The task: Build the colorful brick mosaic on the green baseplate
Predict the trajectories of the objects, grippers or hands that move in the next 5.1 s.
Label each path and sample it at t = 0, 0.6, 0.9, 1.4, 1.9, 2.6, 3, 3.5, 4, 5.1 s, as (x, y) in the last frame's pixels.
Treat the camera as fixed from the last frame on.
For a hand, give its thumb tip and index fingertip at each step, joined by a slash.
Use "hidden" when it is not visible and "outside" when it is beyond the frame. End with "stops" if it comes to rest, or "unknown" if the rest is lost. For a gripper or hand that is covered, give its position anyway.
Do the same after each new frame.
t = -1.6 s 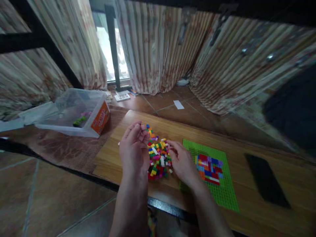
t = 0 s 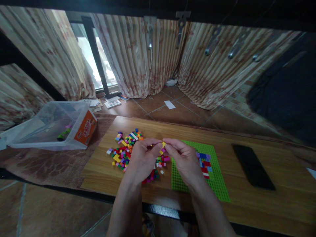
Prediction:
small yellow brick: (164, 144) (160, 140) (161, 140) (159, 141) hidden hidden hidden hidden hidden (155, 150)
left hand: (164, 144)/(168, 145) (162, 140)/(162, 146) (164, 141)/(164, 145) (162, 142)/(162, 146) (150, 153)/(152, 156) (143, 143)/(146, 142) (130, 133)/(130, 131) (134, 134)/(135, 132) (156, 154)/(158, 155) (166, 155)/(163, 152)
right hand: (165, 146)/(162, 141) (160, 144)/(159, 147) (162, 145)/(160, 147) (163, 145)/(161, 147) (166, 154)/(162, 153) (166, 154)/(160, 149) (146, 182)/(140, 172) (150, 171)/(146, 168) (155, 156)/(152, 154) (161, 153)/(160, 148)

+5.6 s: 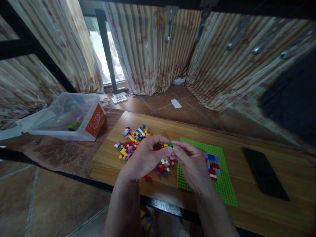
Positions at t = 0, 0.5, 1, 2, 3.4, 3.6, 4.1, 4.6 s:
small dark green brick: (170, 145) (171, 145) (176, 154) hidden hidden hidden hidden hidden
small lime green brick: hidden hidden hidden hidden hidden hidden (165, 150) (168, 144)
left hand: (178, 151)/(174, 148) (176, 148)/(174, 148) (175, 156)/(181, 149) (149, 149)/(156, 145) (145, 137)/(148, 133) (146, 137)/(149, 134) (166, 147)/(165, 152) (171, 147)/(168, 149)
right hand: (174, 148)/(173, 143) (175, 147)/(174, 144) (178, 140)/(173, 144) (161, 154)/(158, 150) (155, 161)/(148, 162) (155, 157)/(152, 158) (166, 148)/(163, 143) (171, 144)/(170, 145)

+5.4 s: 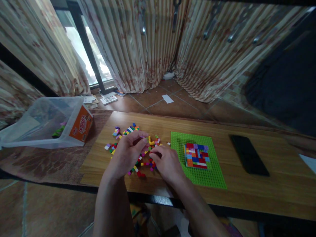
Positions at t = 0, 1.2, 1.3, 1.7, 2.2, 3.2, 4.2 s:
small lime green brick: hidden (181, 143) (190, 146) (191, 150) (188, 149) hidden hidden
left hand: (150, 140)/(150, 137) (177, 148)/(178, 147) (178, 148)/(180, 147) (185, 156)/(187, 148) (185, 160)/(188, 148) (186, 165)/(188, 149) (182, 159)/(184, 148)
right hand: (152, 154)/(149, 156) (184, 145)/(181, 145) (193, 144)/(190, 144) (196, 150)/(194, 152) (190, 150)/(190, 154) (194, 148)/(189, 151) (193, 147)/(190, 152)

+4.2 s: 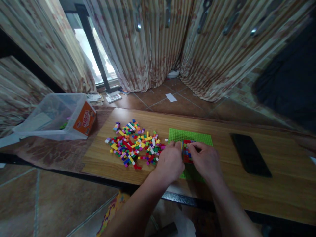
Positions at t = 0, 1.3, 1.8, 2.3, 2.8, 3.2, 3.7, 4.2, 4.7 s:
left hand: (177, 155)/(181, 144) (184, 141)/(184, 142) (188, 143)/(186, 144) (189, 144)/(190, 142) (192, 144)/(189, 141) (177, 144)/(183, 143) (183, 144)/(185, 144) (187, 144)/(184, 142) (186, 145)/(183, 140)
right hand: (189, 144)/(186, 148) (187, 146)/(184, 139) (187, 147)/(183, 144) (189, 148)/(186, 145) (190, 149)/(187, 146) (192, 147)/(189, 145) (189, 147)/(187, 143) (191, 148)/(191, 141) (192, 147)/(191, 143)

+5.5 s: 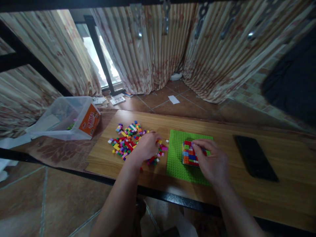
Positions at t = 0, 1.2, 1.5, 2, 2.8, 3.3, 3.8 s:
small yellow brick: hidden (182, 144) (194, 142) (191, 146) stops
left hand: (157, 144)/(162, 145) (184, 146)/(183, 146) (183, 143)/(185, 142) (182, 145)/(187, 146) (183, 146)/(187, 144) (181, 146)/(184, 144) (179, 147)/(185, 144)
right hand: (195, 145)/(192, 144) (185, 148)/(182, 144) (198, 145)/(194, 144) (194, 148)/(193, 147) (196, 143)/(196, 143) (191, 143)/(191, 142) (189, 144)/(191, 142)

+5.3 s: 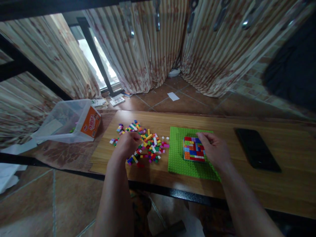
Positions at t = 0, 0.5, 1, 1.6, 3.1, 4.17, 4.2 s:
small yellow brick: hidden (171, 131) (181, 134) (157, 125) (191, 144) stops
left hand: (140, 141)/(141, 143) (175, 135)/(171, 132) (182, 139)/(179, 135) (159, 128)/(157, 127) (183, 144)/(185, 142) (184, 146)/(187, 147) (183, 145)/(187, 147)
right hand: (198, 133)/(196, 137) (182, 139)/(181, 137) (183, 140)/(182, 142) (167, 153)/(167, 154) (191, 144)/(191, 142) (196, 140)/(196, 138) (197, 138)/(198, 137)

